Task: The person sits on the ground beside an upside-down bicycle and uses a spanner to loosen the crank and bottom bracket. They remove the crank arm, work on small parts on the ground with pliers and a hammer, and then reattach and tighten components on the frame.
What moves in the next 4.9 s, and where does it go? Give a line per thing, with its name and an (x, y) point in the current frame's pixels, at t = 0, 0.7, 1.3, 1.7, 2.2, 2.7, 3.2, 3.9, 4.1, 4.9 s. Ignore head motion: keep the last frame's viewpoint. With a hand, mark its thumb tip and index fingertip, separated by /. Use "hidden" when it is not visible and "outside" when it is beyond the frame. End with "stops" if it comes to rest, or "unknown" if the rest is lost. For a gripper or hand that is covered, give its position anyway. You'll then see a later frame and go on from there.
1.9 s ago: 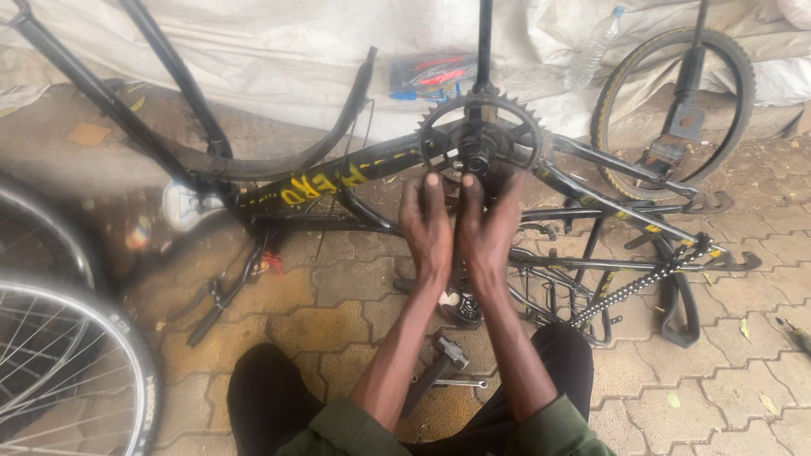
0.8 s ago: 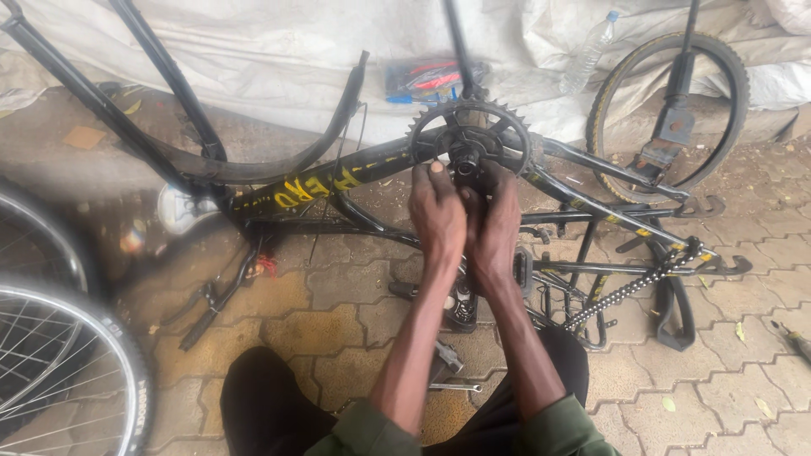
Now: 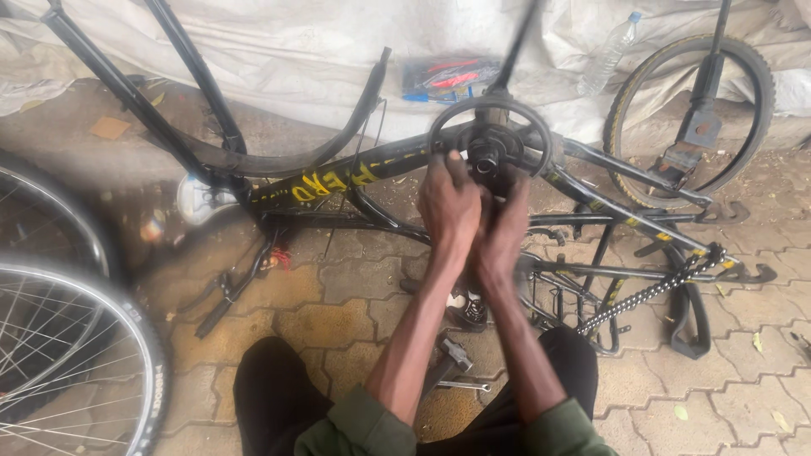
chainring with crank arm and pedal: (488, 152) (490, 155) (405, 306) (414, 341) (411, 341) (416, 342) (412, 338) (405, 330) (379, 322) (344, 313)
plain black crank arm: (520, 44) (445, 86) (494, 94) (494, 94) hidden hidden hidden hidden hidden hidden
small metal cotter pin: (463, 155) (332, 223) (307, 332) (352, 378) (407, 353) (389, 361) (372, 370) (372, 370) hidden hidden
left hand: (453, 152)/(458, 168) (310, 208)/(324, 220) (290, 327)/(302, 335) (339, 377)/(340, 380) (399, 367)/(387, 353) (312, 376)/(306, 372) (310, 379)/(303, 377) (313, 391)/(305, 388) (317, 389)/(309, 387) (374, 343)/(371, 345)
right hand: (476, 188)/(497, 166) (460, 191)/(487, 175) (412, 330)/(414, 309) (412, 355)/(412, 331) (401, 347)/(385, 353) (406, 382)/(408, 378) (431, 359)/(430, 358) (418, 344)/(425, 338) (385, 332)/(383, 330) (402, 362)/(395, 360)

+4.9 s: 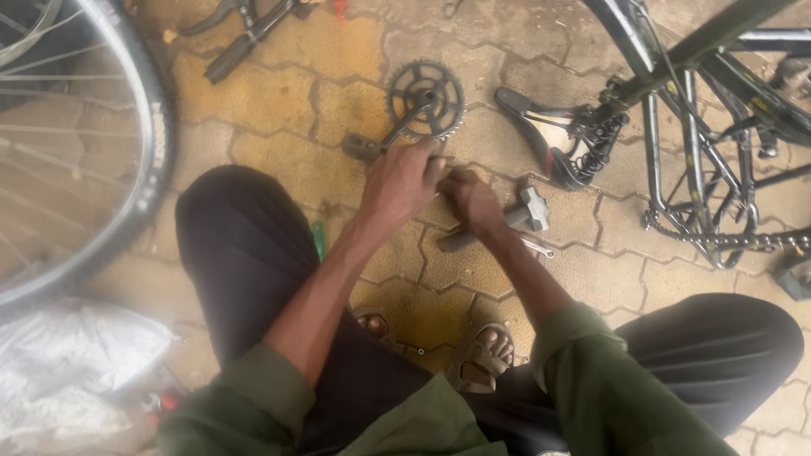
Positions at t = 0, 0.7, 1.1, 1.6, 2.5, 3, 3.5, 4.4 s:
small metal cotter pin: hidden (487, 135) (491, 137) (498, 142) (496, 160) (482, 134) (465, 108) (457, 121)
hammer with dark handle: (502, 222) (502, 222) (502, 222) (502, 222) (502, 222) (502, 222) (494, 218) (498, 159)
silver ring spanner: (532, 246) (532, 246) (532, 246) (532, 246) (532, 246) (532, 246) (532, 246) (505, 223)
left hand: (437, 161)/(432, 161) (470, 130)/(475, 128) (477, 132)/(481, 129) (482, 141)/(488, 135) (473, 158)/(477, 156) (470, 126)/(469, 158) (452, 110)/(468, 140) (451, 130)/(453, 130)
right hand: (453, 189)/(446, 185) (501, 153)/(507, 133) (507, 152)/(512, 132) (512, 153)/(516, 139) (515, 158)/(506, 158) (527, 152)/(511, 157) (471, 213)/(499, 202) (486, 213)/(490, 201)

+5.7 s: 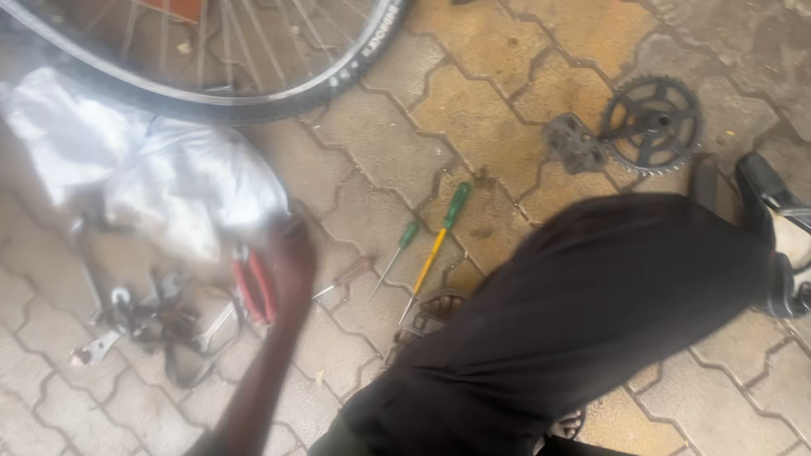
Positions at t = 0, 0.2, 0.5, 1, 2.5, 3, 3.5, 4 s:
small metal cotter pin: hidden hidden outside hidden (782, 270) (755, 267) (733, 231) (759, 256)
silver ring spanner: hidden hidden outside outside outside outside (742, 366) outside
red-handled pliers: (251, 276) (256, 272) (275, 253) outside (720, 294) (727, 298) (726, 278) (748, 298)
left hand: (301, 219)/(291, 214) (272, 265)/(227, 263) (269, 212)/(251, 207) (782, 128)/outside (663, 297)/(669, 270) (670, 305)/(675, 272) (662, 300)/(645, 282) (664, 314)/(655, 301)

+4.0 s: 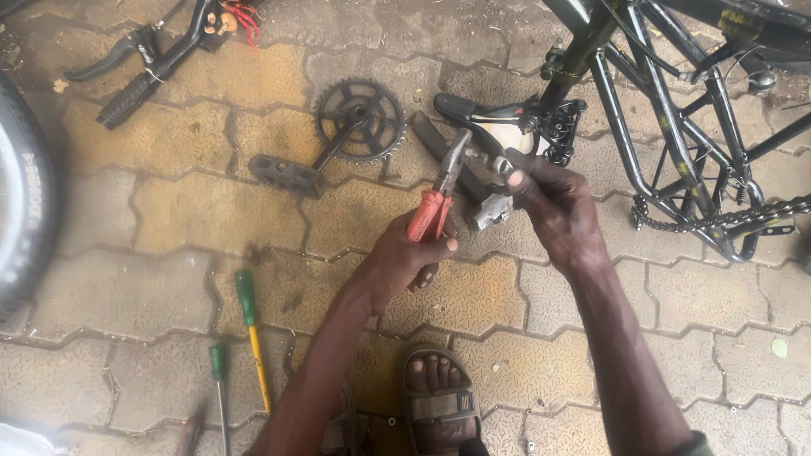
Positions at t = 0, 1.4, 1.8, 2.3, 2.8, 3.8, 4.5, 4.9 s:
small metal cotter pin: (474, 153) (478, 144) (443, 152) (395, 138) (415, 136) (460, 148) (468, 153) (464, 155)
silver ring spanner: (530, 185) (509, 214) (485, 249) (478, 289) stops
red-handled pliers: (440, 194) (452, 187) (419, 192) (378, 178) (394, 177) (435, 185) (444, 193) (441, 195)
left hand: (459, 245)/(450, 240) (460, 237)/(457, 218) (428, 241)/(423, 233) (394, 225)/(387, 219) (411, 225)/(403, 217) (436, 234)/(425, 206) (436, 237)/(429, 214) (444, 243)/(440, 236)
right hand: (513, 180)/(507, 162) (523, 183)/(507, 158) (459, 229)/(457, 217) (423, 247)/(420, 235) (448, 203)/(448, 202) (480, 165)/(479, 155) (497, 151)/(481, 179) (484, 165)/(484, 167)

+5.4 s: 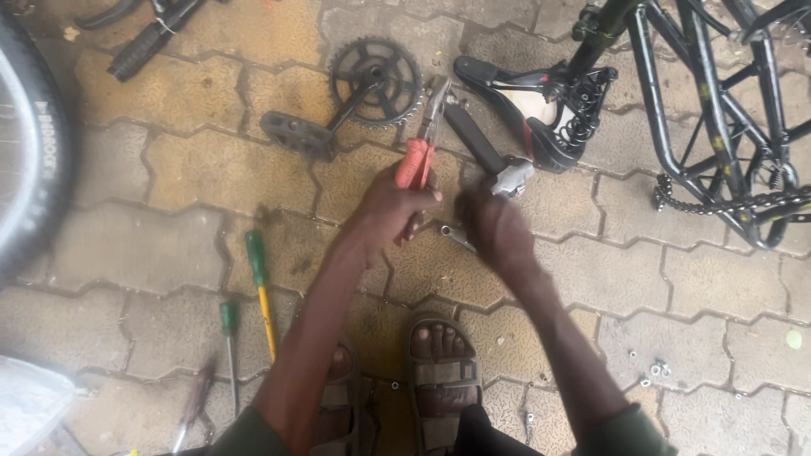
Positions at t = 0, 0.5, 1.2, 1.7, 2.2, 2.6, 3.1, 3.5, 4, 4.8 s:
small metal cotter pin: (445, 98) (461, 106) (463, 122) (478, 143) (478, 131) (490, 135) (456, 121) (434, 114) (428, 111) (477, 125)
silver ring spanner: (482, 250) (536, 200) (562, 130) (588, 104) (543, 140) (470, 227) (495, 244) (488, 252) (480, 262) (480, 262)
red-handled pliers: (422, 143) (422, 149) (422, 165) (429, 172) (432, 165) (454, 168) (425, 157) (407, 151) (406, 148) (445, 160)
left hand: (443, 200)/(436, 194) (439, 205)/(432, 203) (432, 224)/(421, 217) (430, 229)/(421, 222) (435, 223)/(425, 216) (438, 210)/(437, 180) (423, 205)/(419, 194) (414, 199)/(406, 191) (416, 197)/(407, 193) (448, 207)/(440, 183)
right hand: (459, 204)/(467, 198) (509, 158)/(503, 157) (489, 139)/(487, 141) (500, 157)/(503, 152) (497, 152)/(494, 145) (520, 150)/(500, 157) (466, 204)/(461, 214) (464, 225)/(461, 227) (456, 221)/(453, 219) (490, 143)/(497, 131)

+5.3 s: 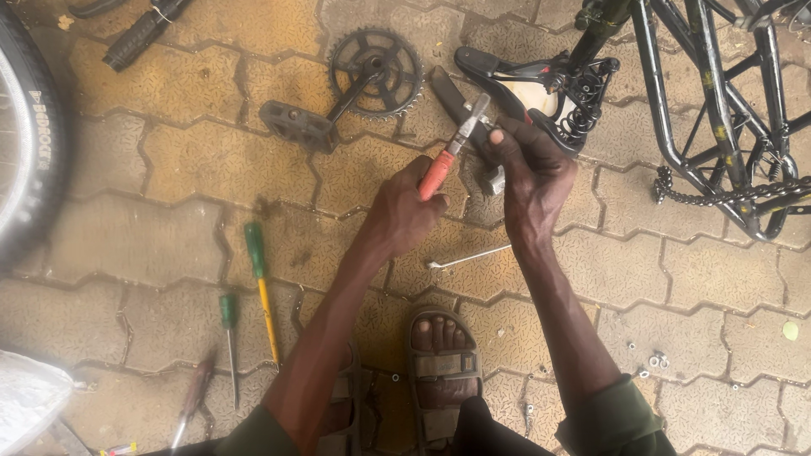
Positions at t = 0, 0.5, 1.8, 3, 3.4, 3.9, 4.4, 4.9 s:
small metal cotter pin: (482, 117) (498, 124) (461, 106) (487, 146) (467, 147) (402, 147) (361, 135) hidden
silver ring spanner: (479, 255) (479, 255) (501, 257) (536, 168) (493, 206) (460, 254) (448, 256) (448, 256)
red-handled pliers: (451, 151) (468, 159) (431, 144) (443, 176) (432, 173) (384, 162) (408, 176) (424, 190)
left hand: (448, 199)/(436, 182) (453, 208)/(444, 181) (439, 197)/(433, 189) (437, 229)/(431, 219) (428, 219)/(420, 213) (374, 193)/(372, 203) (425, 191)/(424, 201) (341, 126)/(345, 143)
right hand: (498, 137)/(503, 124) (526, 125)/(506, 149) (514, 222)/(507, 205) (507, 171)/(502, 155) (479, 163)/(473, 167) (436, 200)/(433, 189) (436, 190)/(428, 183) (440, 213)/(443, 189)

